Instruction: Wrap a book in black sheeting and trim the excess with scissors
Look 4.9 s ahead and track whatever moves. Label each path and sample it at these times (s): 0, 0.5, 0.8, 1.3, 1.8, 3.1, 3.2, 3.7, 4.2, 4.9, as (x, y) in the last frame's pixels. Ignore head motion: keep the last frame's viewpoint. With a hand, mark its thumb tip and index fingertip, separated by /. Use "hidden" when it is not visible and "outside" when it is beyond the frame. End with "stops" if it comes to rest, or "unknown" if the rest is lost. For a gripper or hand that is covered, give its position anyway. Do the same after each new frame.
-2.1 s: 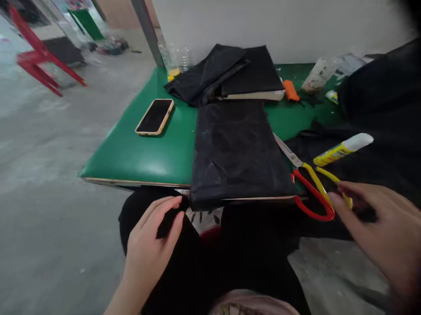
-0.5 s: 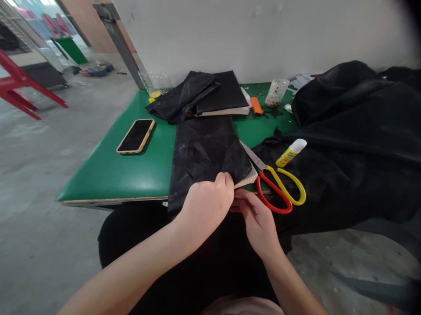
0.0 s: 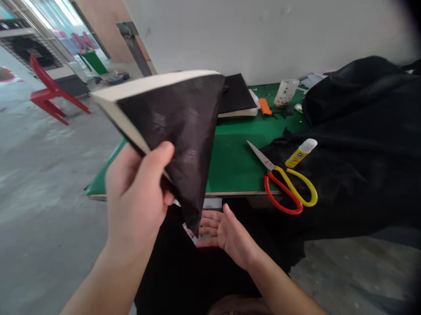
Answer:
book wrapped in black sheeting: (174, 131) (189, 187) (200, 174) (203, 164) stops
left hand: (168, 149)/(165, 165) (157, 216)/(172, 228) (181, 208)/(185, 212) (190, 219)/(202, 225) (190, 210)/(194, 199) (183, 211)/(193, 205) stops
right hand: (225, 203)/(198, 212) (227, 205)/(220, 198) (235, 191)/(233, 183) (246, 186)/(248, 169) (219, 203)/(212, 196) (219, 200)/(215, 198) (219, 201)/(215, 198) (248, 201)/(236, 196) (245, 195)/(236, 192) (239, 189)/(226, 187)

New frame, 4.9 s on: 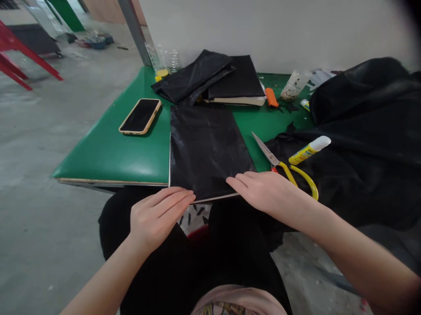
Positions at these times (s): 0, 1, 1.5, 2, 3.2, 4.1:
book wrapped in black sheeting: (209, 152) (209, 152) (209, 152) (209, 152) (209, 152) (200, 155)
left hand: (185, 204)/(196, 198) (173, 204)/(183, 199) (171, 206)/(184, 200) (172, 207)/(185, 200) (168, 211)/(184, 203) (144, 195)/(147, 193)
right hand: (247, 184)/(231, 181) (245, 196)/(237, 183) (250, 197)/(239, 190) (242, 196)/(234, 193) (243, 211)/(233, 193) (290, 194)/(299, 189)

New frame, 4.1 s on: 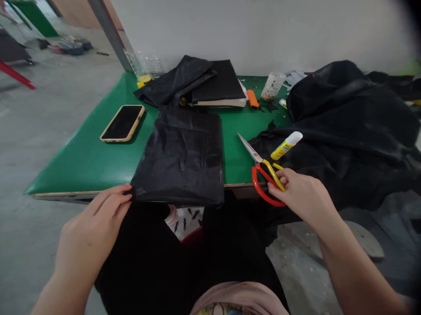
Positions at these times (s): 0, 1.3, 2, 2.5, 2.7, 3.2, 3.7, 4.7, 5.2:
scissors with red and yellow handles: (263, 166) (282, 222) (267, 240) (266, 232) (259, 226) (246, 215) (245, 212) (229, 212) (227, 214)
left hand: (128, 202)/(132, 199) (202, 214)/(200, 211) (210, 213)/(207, 217) (209, 217)/(208, 220) (208, 216)/(208, 221) (209, 217)/(209, 223) (209, 218)/(209, 225) (208, 221)/(206, 228) (206, 223)/(204, 232)
right hand: (272, 187)/(279, 182) (286, 241)/(265, 224) (276, 272)/(256, 231) (279, 248)/(266, 241) (268, 237)/(257, 237) (254, 232)/(250, 227) (253, 230)/(257, 222) (232, 236)/(242, 218) (235, 243)/(240, 225)

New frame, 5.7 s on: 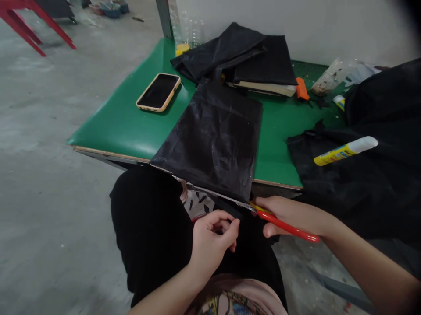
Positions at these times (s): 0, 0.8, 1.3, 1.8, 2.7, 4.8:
scissors with red and yellow handles: (253, 209) (278, 232) (310, 240) (304, 242) (294, 227) (300, 225)
left hand: (238, 220)/(234, 227) (207, 225)/(208, 230) (226, 228)/(230, 225) (246, 213)/(246, 215) (250, 205)/(249, 213) (250, 204)/(248, 208)
right hand: (259, 237)/(258, 219) (286, 260)/(285, 244) (307, 260)/(297, 245) (296, 252)/(289, 231) (315, 255)/(292, 238) (355, 261)/(290, 235)

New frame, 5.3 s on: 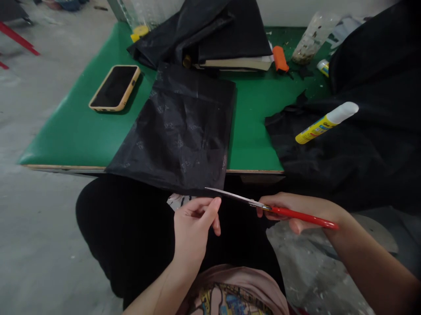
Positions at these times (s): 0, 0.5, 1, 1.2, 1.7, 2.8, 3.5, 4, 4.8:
scissors with red and yellow handles: (264, 207) (264, 204) (264, 203) (264, 203) (264, 203) (260, 205) (250, 206) (247, 203) (307, 219)
left hand: (218, 198)/(218, 209) (219, 198)/(219, 209) (218, 199)/(218, 211) (219, 198)/(219, 210) (219, 197)/(217, 212) (218, 199)/(216, 215) (216, 202)/(213, 216) (216, 204)/(211, 220) (177, 208)/(181, 203)
right hand: (300, 235)/(263, 220) (289, 232)/(266, 216) (290, 232)/(270, 217) (287, 234)/(272, 216) (286, 235)/(271, 215) (272, 230)/(272, 217) (267, 242)/(253, 217) (258, 226)/(264, 212) (294, 232)/(286, 223)

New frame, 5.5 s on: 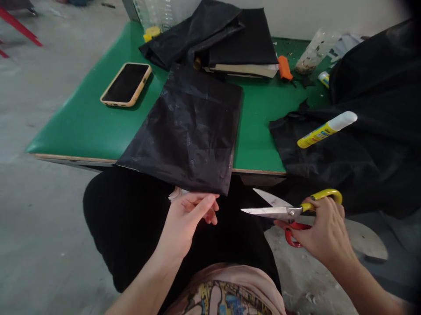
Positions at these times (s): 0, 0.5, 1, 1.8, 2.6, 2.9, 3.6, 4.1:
scissors with red and yellow handles: (297, 213) hidden hidden (263, 202) (264, 201) (262, 202) (256, 202) (251, 200)
left hand: (215, 196)/(220, 199) (219, 192)/(221, 204) (218, 191)/(221, 204) (217, 194)/(218, 207) (217, 197)/(218, 211) (217, 197)/(216, 214) (217, 201)/(215, 218) (218, 200)/(216, 218)

